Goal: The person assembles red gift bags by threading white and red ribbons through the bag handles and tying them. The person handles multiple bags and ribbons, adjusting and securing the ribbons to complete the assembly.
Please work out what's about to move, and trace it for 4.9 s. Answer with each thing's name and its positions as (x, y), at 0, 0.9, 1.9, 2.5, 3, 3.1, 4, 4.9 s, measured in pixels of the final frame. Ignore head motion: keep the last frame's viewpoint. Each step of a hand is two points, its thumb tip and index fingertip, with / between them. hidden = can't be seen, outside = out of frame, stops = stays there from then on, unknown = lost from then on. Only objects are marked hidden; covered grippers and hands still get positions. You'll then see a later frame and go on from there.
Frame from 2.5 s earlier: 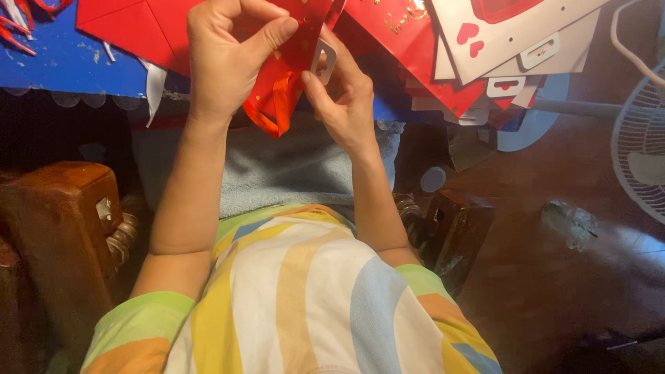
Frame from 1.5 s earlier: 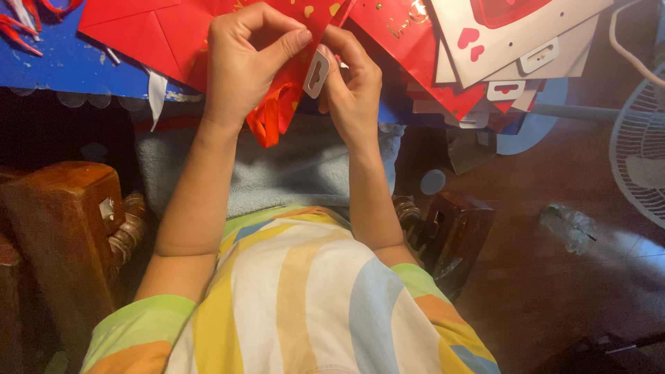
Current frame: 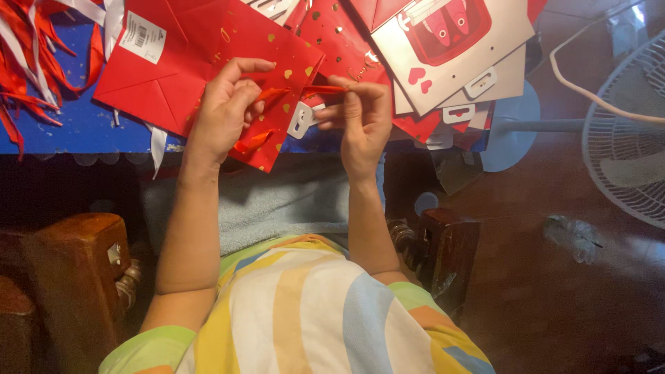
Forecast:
red Valentine's gift bag with gold hearts: (208, 68) (215, 68) (229, 72) (236, 68) stops
red satin ribbon: (270, 96) (250, 109) (229, 86) (261, 96) (268, 96) (272, 96) (287, 98) (292, 105)
left hand: (256, 85)/(271, 69) (254, 115)/(249, 80) (210, 90)/(204, 58) (285, 107)/(271, 80) (280, 114)/(272, 82) (289, 110)/(283, 74) (290, 115)/(288, 84) (297, 123)/(295, 92)
right hand: (353, 92)/(351, 88) (373, 90)/(371, 82) (377, 100)/(377, 93) (380, 103)/(381, 95) (408, 105)/(412, 96) (413, 106)/(416, 98) (334, 92)/(342, 76) (356, 88)/(362, 84)

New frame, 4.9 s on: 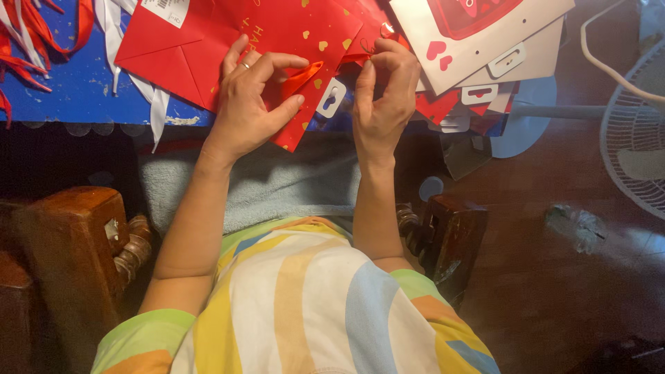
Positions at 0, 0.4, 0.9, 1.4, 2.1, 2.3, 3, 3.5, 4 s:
red Valentine's gift bag with gold hearts: (239, 31) (240, 31) (239, 30) (236, 29) (228, 33) (225, 33) (231, 72) (234, 53) (315, 27)
red satin ribbon: (298, 78) (299, 79) (301, 80) (310, 81) (298, 68) (285, 64) (222, 39) (287, 81) hidden
left hand: (302, 99)/(302, 64) (303, 99)/(305, 64) (305, 103)/(305, 64) (315, 120)/(308, 68) (288, 109)/(272, 112) (274, 107)/(264, 112) (203, 129)/(194, 114) (337, 266)/(330, 256) outside
right hand: (367, 62)/(374, 58) (345, 68)/(355, 46) (358, 59)/(364, 62) (378, 62)/(380, 60) (373, 83)/(365, 68) (322, 118)/(306, 97) (278, 185)/(305, 115) (339, 91)/(341, 85) (409, 65)/(444, 38)

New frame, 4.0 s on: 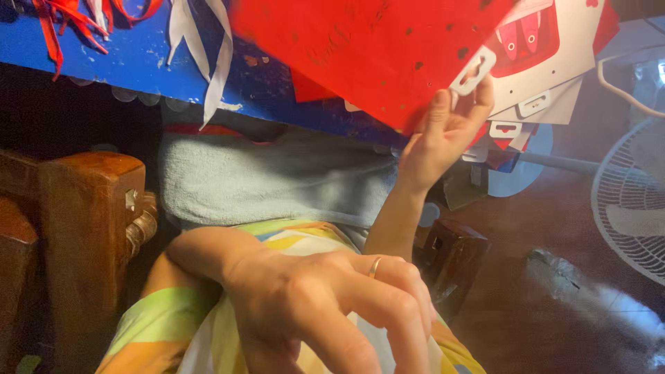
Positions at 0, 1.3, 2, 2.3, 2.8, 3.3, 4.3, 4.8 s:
red Valentine's gift bag with gold hearts: (369, 42) (355, 29) (355, 29) (355, 29) (355, 29) (355, 29) (311, 13) (282, 32)
red satin ribbon: hidden hidden (209, 13) (298, 46) (410, 66) (392, 124) (381, 138) (353, 125)
left hand: outside (190, 121)/(195, 123) (221, 41)/(224, 29) (306, 77)/(309, 50) (363, 136)/(367, 61) (317, 146)/(334, 120) (374, 86)/(368, 24) (334, 78)/(321, 80)
right hand: (448, 92)/(482, 74) (131, 34)/outside (300, 68)/(311, 15) (347, 336)/(383, 361) (384, 96)/(363, 96) (485, 88)/(454, 72) (434, 83)/(435, 74) (371, 90)/(374, 78)

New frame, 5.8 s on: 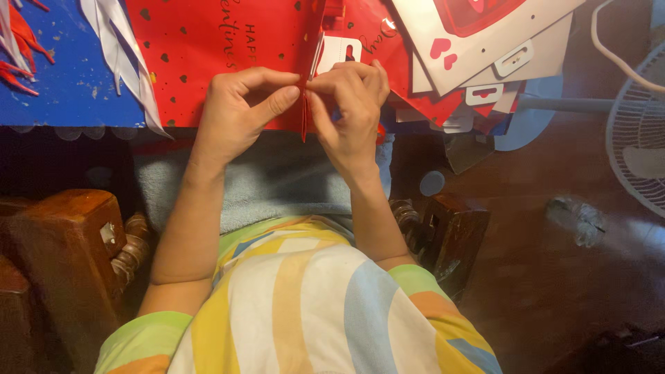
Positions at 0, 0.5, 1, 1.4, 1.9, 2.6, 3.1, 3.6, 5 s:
red Valentine's gift bag with gold hearts: (223, 42) (223, 38) (226, 39) (226, 37) (226, 37) (227, 37) (226, 37) (228, 39) (208, 34)
red satin ribbon: (306, 85) (305, 82) (300, 80) (306, 83) (292, 81) (290, 79) (284, 76) (282, 72) (235, 46)
left hand: (293, 93)/(295, 81) (296, 83)/(295, 78) (294, 81)/(292, 74) (300, 85)/(295, 79) (295, 84)/(291, 75) (288, 77)/(284, 79) (263, 64)/(265, 70) (300, 81)/(297, 71) (248, 51)/(249, 48)
right hand: (308, 91)/(311, 86) (308, 87)/(313, 84) (312, 87)/(318, 81) (311, 90)/(319, 85) (312, 88)/(318, 81) (317, 90)/(320, 82) (319, 91)/(325, 88) (321, 92)/(323, 78) (303, 85)/(306, 73)

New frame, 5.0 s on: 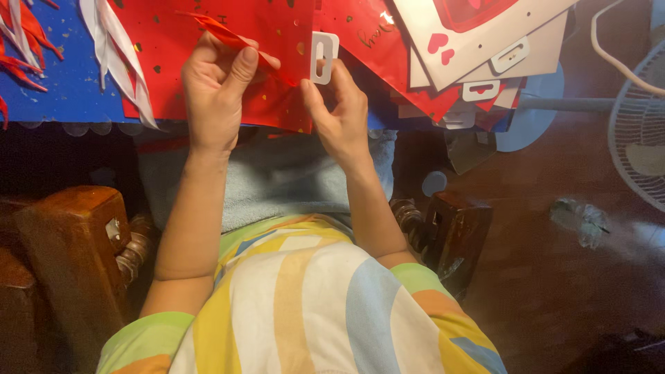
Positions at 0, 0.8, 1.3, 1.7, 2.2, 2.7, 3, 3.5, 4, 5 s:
red satin ribbon: (239, 44) (235, 49) (248, 54) (246, 60) (237, 62) (228, 65) (222, 57) (226, 61) (228, 61) (217, 69)
left hand: (251, 48)/(253, 45) (222, 37)/(227, 31) (296, 89)/(277, 65) (286, 80)/(279, 73) (272, 80)/(268, 73) (245, 72)/(242, 68) (246, 68)/(239, 49) (289, 74)/(272, 75) (284, 77)/(280, 72) (269, 72)/(263, 68)
right hand: (305, 83)/(308, 71) (309, 77)/(312, 59) (308, 77)/(309, 58) (307, 77)/(307, 59) (308, 78)/(308, 60) (309, 75)/(309, 56) (309, 75)/(310, 58) (315, 84)/(308, 60) (307, 92)/(298, 73) (304, 77)/(295, 75)

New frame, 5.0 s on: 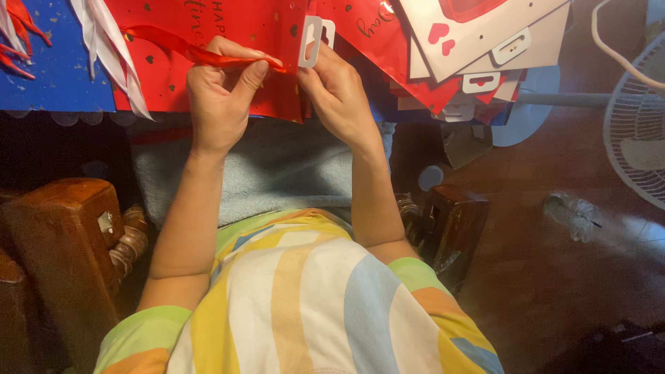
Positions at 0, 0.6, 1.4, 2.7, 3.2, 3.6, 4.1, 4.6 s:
red satin ribbon: (213, 58) (213, 48) (218, 44) (212, 85) (207, 76) (204, 72) (194, 62) (198, 62)
left hand: (266, 63)/(260, 58) (276, 69)/(268, 59) (274, 67)/(265, 54) (257, 53)/(256, 55) (243, 39)/(242, 48) (229, 33)/(235, 40) (210, 28)/(225, 34) (217, 29)/(229, 38)
right hand: (302, 67)/(292, 65) (300, 78)/(294, 55) (300, 72)/(290, 53) (293, 89)/(294, 73) (295, 92)/(296, 81) (298, 79)/(297, 65) (295, 74)/(301, 70) (318, 62)/(299, 52)

